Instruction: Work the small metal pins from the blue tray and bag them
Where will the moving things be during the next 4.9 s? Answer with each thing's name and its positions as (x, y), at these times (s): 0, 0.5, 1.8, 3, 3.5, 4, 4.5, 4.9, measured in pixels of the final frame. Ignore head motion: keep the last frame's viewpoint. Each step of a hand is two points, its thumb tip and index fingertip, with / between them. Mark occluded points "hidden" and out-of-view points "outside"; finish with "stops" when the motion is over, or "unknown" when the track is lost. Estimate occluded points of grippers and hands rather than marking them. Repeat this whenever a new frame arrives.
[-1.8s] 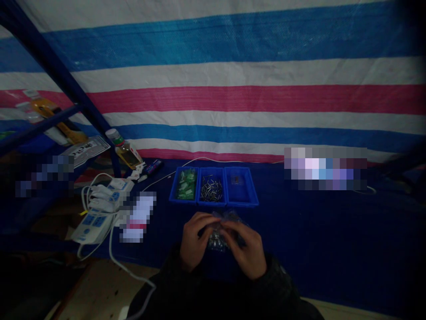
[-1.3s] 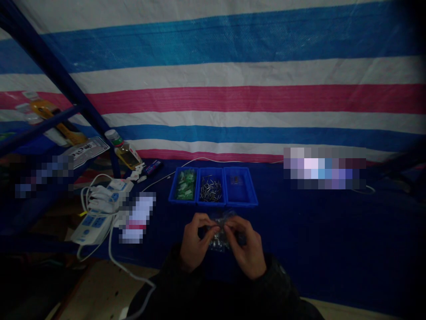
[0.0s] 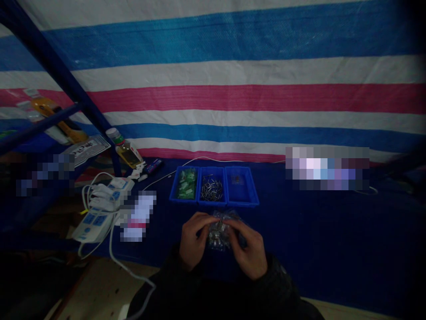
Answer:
left hand: (211, 223)/(220, 222) (218, 228)/(216, 227) (217, 228)/(217, 234) (215, 226)/(218, 216) (217, 227)/(219, 228) (209, 220)/(207, 213) (212, 220)/(212, 214) (221, 228)/(220, 216)
right hand: (230, 231)/(222, 225) (229, 229)/(228, 227) (223, 232)/(221, 234) (233, 230)/(223, 224) (227, 230)/(223, 226) (239, 233)/(230, 234) (237, 225)/(230, 221) (236, 224)/(230, 225)

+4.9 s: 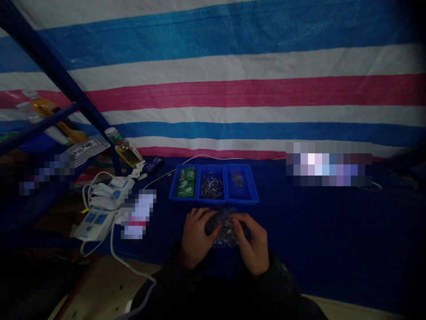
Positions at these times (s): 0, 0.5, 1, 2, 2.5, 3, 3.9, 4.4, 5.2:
left hand: (220, 225)/(219, 214) (217, 221)/(218, 221) (220, 225)/(219, 216) (219, 223)/(221, 215) (216, 221)/(221, 220) (221, 227)/(221, 229) stops
right hand: (235, 222)/(229, 222) (232, 221)/(226, 222) (231, 221)/(225, 222) (230, 221)/(224, 222) (228, 222)/(226, 215) (228, 226)/(224, 225) (228, 226)/(224, 230) (225, 227)/(222, 229) (224, 229)/(223, 233)

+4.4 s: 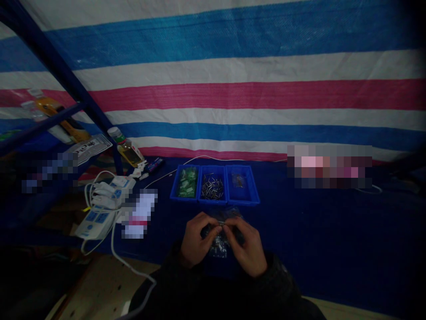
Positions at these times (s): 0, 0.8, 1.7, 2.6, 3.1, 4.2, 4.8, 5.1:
left hand: (220, 227)/(220, 231) (218, 227)/(219, 230) (214, 224)/(224, 224) (217, 224)/(214, 225) (213, 221)/(221, 220) (212, 222)/(223, 222) (218, 224)/(219, 225) (216, 224)/(216, 223)
right hand: (226, 228)/(223, 229) (225, 229)/(223, 233) (229, 227)/(228, 222) (227, 227)/(228, 223) (232, 228)/(223, 223) (230, 226)/(230, 217) (230, 226)/(226, 226) (230, 226)/(230, 220)

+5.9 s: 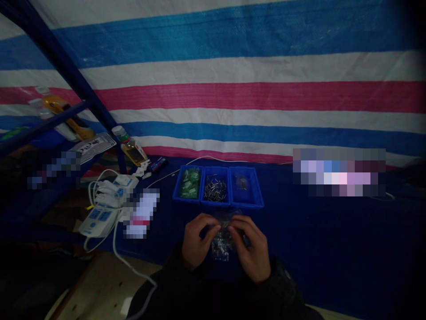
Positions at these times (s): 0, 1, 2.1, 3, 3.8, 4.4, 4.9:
left hand: (219, 226)/(219, 227) (218, 224)/(217, 226) (226, 230)/(222, 217) (215, 224)/(220, 225) (224, 232)/(224, 232) (224, 232)/(223, 234) (221, 231)/(219, 231)
right hand: (232, 229)/(228, 228) (237, 228)/(236, 220) (246, 223)/(240, 219) (229, 228)/(228, 217) (231, 233)/(229, 240) (229, 233)/(227, 237) (230, 234)/(230, 228)

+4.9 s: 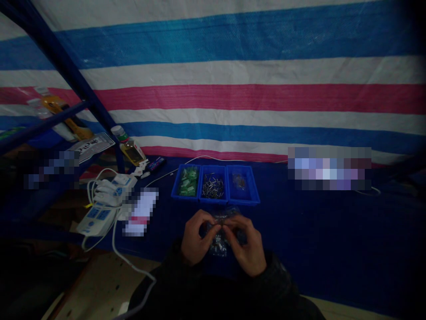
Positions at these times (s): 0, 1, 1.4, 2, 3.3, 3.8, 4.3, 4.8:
left hand: (219, 226)/(217, 227) (220, 227)/(224, 223) (219, 226)/(219, 225) (211, 221)/(223, 220) (212, 217)/(215, 218) (216, 220)/(217, 213) (216, 221)/(216, 217) (218, 222)/(217, 219)
right hand: (227, 229)/(227, 224) (230, 226)/(223, 225) (228, 226)/(226, 223) (233, 226)/(224, 219) (247, 228)/(235, 230) (244, 219)/(234, 212) (237, 220)/(229, 220) (226, 224)/(222, 221)

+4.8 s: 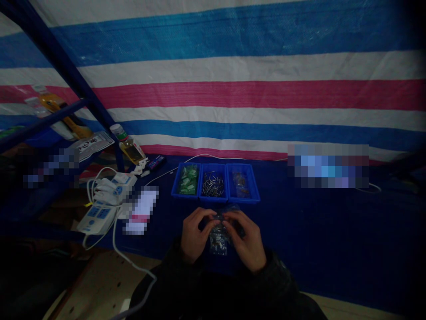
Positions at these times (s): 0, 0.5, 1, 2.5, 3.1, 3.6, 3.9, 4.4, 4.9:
left hand: (218, 220)/(217, 217) (218, 221)/(218, 215) (219, 223)/(215, 228) (221, 225)/(220, 226) (222, 226)/(222, 226) (220, 224)/(221, 226) (220, 224)/(220, 225) (218, 224)/(216, 222) (214, 221)/(226, 219)
right hand: (226, 222)/(222, 219) (231, 221)/(227, 224) (225, 224)/(223, 227) (227, 225)/(225, 228) (227, 223)/(225, 226) (226, 224)/(224, 227) (225, 225)/(223, 228) (225, 226)/(224, 230) (229, 224)/(228, 219)

